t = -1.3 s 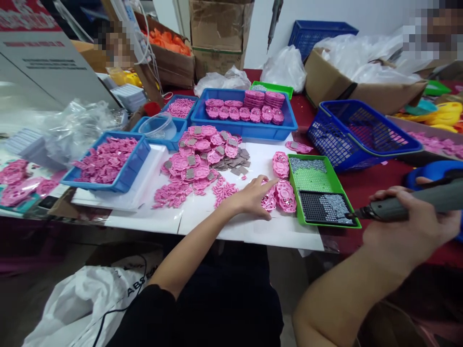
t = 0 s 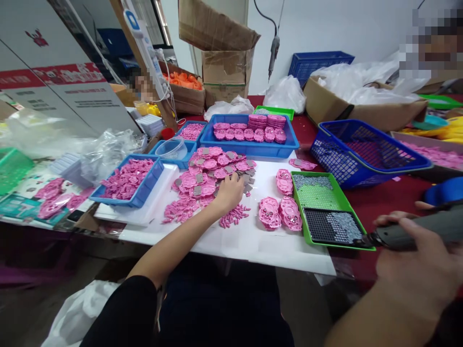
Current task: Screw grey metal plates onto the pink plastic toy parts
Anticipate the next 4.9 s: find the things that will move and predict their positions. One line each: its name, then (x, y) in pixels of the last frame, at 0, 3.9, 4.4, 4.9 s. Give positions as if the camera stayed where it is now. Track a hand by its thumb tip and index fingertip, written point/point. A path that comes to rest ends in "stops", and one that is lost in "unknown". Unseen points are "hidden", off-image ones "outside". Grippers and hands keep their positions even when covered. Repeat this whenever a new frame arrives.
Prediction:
pink plastic toy shell: (269, 211) (252, 237) stops
grey metal plate: hidden (245, 254) (242, 245) (236, 241)
left hand: (242, 187)/(241, 183) (258, 251)/(247, 247) (256, 248)/(244, 245) (244, 248)/(237, 236)

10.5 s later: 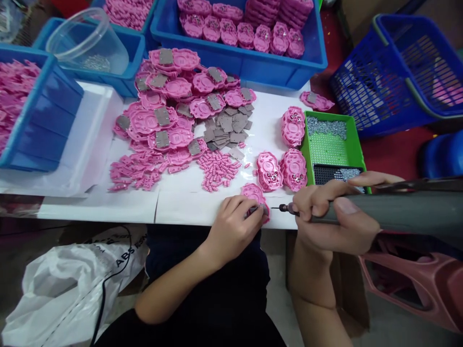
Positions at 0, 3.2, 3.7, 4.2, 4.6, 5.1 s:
grey electric screwdriver: (383, 210) hidden hidden outside outside outside
pink plastic toy shell: (255, 200) (302, 210) (283, 211) (294, 215) stops
grey metal plate: (252, 209) hidden hidden (296, 217) stops
left hand: (264, 216)/(265, 211) (313, 220)/(310, 221) (291, 228)/(298, 215) (299, 225)/(297, 215) (296, 228)/(297, 217) (295, 228)/(296, 219)

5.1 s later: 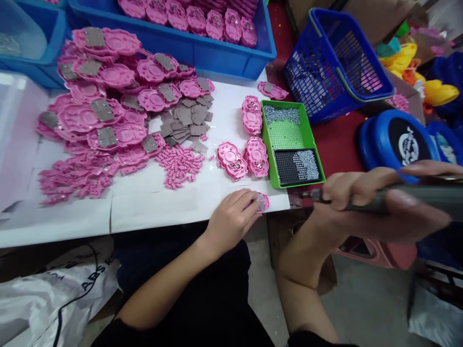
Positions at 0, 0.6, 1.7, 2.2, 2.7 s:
grey electric screwdriver: (398, 199) (358, 184) (421, 160) (414, 157) (384, 204)
right hand: (382, 189)/(402, 172) (301, 185)/(316, 171) (379, 152)/(382, 145) (362, 148)/(368, 145) (342, 199)/(358, 182)

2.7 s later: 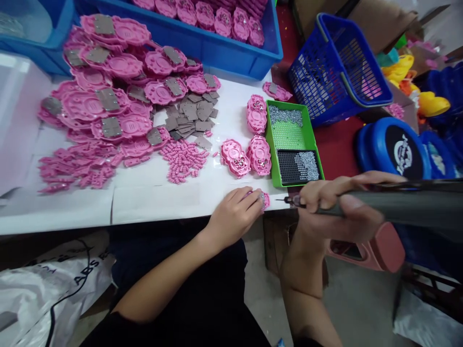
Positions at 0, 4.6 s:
pink plastic toy shell: (260, 200) (262, 212)

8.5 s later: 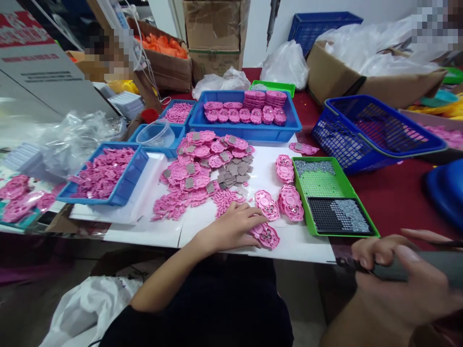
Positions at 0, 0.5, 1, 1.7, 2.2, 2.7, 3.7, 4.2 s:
grey electric screwdriver: hidden hidden outside outside (452, 240) (403, 264) (337, 232) (331, 231)
grey metal plate: hidden hidden (250, 241) (251, 251) (251, 250) (266, 237) stops
left hand: (261, 243)/(266, 222) (244, 193)/(245, 186) (243, 246)/(258, 243) (252, 262)/(261, 255) (250, 255)/(255, 247) (270, 240)/(273, 237) stops

